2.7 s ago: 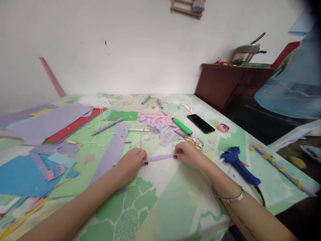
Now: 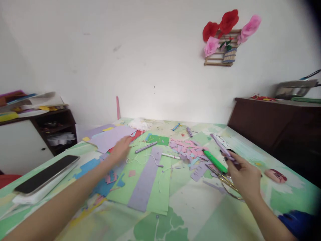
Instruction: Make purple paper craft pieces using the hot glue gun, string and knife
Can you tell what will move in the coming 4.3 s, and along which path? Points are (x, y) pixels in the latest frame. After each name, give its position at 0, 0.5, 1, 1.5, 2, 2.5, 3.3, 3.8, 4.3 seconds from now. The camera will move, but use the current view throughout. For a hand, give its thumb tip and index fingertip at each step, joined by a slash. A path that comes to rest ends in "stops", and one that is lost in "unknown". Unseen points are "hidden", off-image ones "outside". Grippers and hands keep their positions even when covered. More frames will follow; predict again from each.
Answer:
narrow purple paper strip: (222, 147) (226, 163) hidden hidden hidden hidden hidden hidden hidden
large lilac paper sheet: (110, 137) (112, 136) (113, 133) (135, 179) (160, 165) (196, 199) (195, 211) stops
left hand: (131, 147)/(134, 140) (106, 153)/(109, 151) (106, 142)/(107, 143) (150, 179)/(162, 172) (175, 159)/(202, 157) outside outside outside (158, 240)/outside
right hand: (226, 159)/(226, 152) (222, 163)/(227, 150) (218, 164)/(220, 152) (191, 191)/(195, 159) (192, 182)/(186, 179) outside/(218, 233) outside outside outside

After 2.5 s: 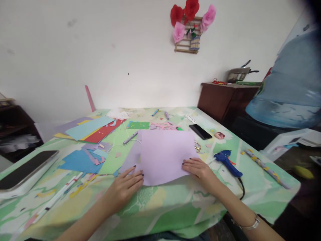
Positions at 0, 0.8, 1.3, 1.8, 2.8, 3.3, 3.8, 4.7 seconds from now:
large lilac paper sheet: (168, 155) (168, 163) stops
left hand: (136, 184)/(145, 183) (146, 185)/(150, 184) (159, 185)/(161, 190) (145, 185)/(150, 189) (131, 189)/(130, 193) unknown
right hand: (188, 170)/(181, 169) (181, 183)/(175, 183) (167, 185)/(164, 188) (178, 184)/(179, 188) (209, 183)/(209, 186) (194, 186)/(192, 187) (181, 185)/(178, 189) (155, 185)/(154, 188)

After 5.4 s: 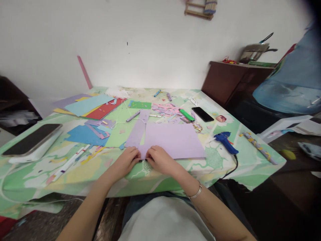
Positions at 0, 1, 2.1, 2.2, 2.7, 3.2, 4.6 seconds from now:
left hand: (139, 157)/(139, 161) (144, 156)/(143, 160) (143, 157)/(141, 160) (143, 157)/(141, 160) (143, 157)/(141, 160) (161, 156)/(160, 160) (148, 157)/(145, 160)
right hand: (148, 158)/(148, 159) (159, 158)/(160, 158) (175, 158)/(174, 159) (171, 158)/(170, 160) (173, 158)/(173, 159) (174, 158)/(174, 159) (202, 157)/(203, 159)

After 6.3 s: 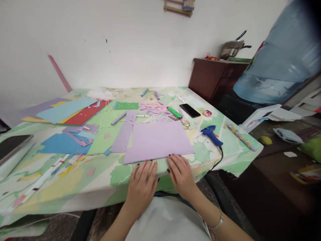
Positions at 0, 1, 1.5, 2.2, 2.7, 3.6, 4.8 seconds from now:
left hand: (155, 176)/(158, 164) (158, 174)/(158, 160) (156, 175)/(158, 160) (158, 174)/(161, 159) (163, 173)/(166, 158) (164, 171)/(170, 157) (137, 179)/(129, 163)
right hand: (172, 169)/(167, 159) (162, 170)/(160, 157) (159, 171)/(159, 157) (161, 173)/(162, 157) (171, 170)/(169, 156) (182, 167)/(185, 155) (187, 165)/(193, 154)

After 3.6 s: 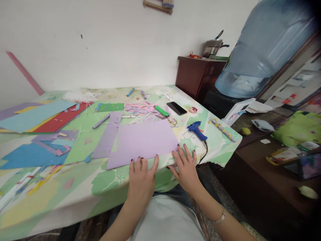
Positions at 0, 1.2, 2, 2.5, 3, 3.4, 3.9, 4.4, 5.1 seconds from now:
left hand: (152, 172)/(158, 156) (123, 184)/(113, 168) (112, 169)/(112, 165) (117, 165)/(117, 167) (118, 163)/(118, 167) (118, 163)/(119, 166) (117, 164)/(117, 164) (104, 169)/(105, 167) (130, 177)/(129, 163)
right hand: (170, 165)/(173, 152) (175, 163)/(179, 151) (160, 169)/(156, 156) (161, 170)/(158, 156) (138, 161)/(136, 160) (130, 162)/(130, 162) (130, 161)/(129, 161) (131, 162)/(129, 159) (137, 159)/(132, 158)

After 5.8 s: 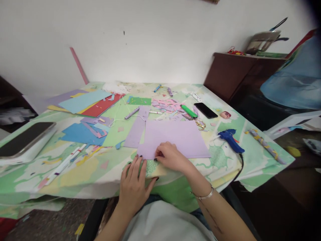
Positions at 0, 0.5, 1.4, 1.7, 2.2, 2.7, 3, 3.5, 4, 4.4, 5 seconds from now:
left hand: (154, 175)/(148, 160) (153, 176)/(149, 161) (156, 176)/(154, 158) (156, 175)/(156, 158) (159, 175)/(162, 157) (157, 175)/(161, 158) (154, 177)/(157, 159) (151, 176)/(148, 159) (155, 176)/(152, 160) (163, 180)/(164, 161) (164, 178)/(164, 159)
right hand: (158, 158)/(157, 159) (157, 157)/(156, 158) (170, 156)/(169, 156) (182, 155)/(181, 156) (173, 157)/(171, 158) (166, 172)/(162, 159) (172, 175)/(174, 158) (192, 171)/(191, 157) stops

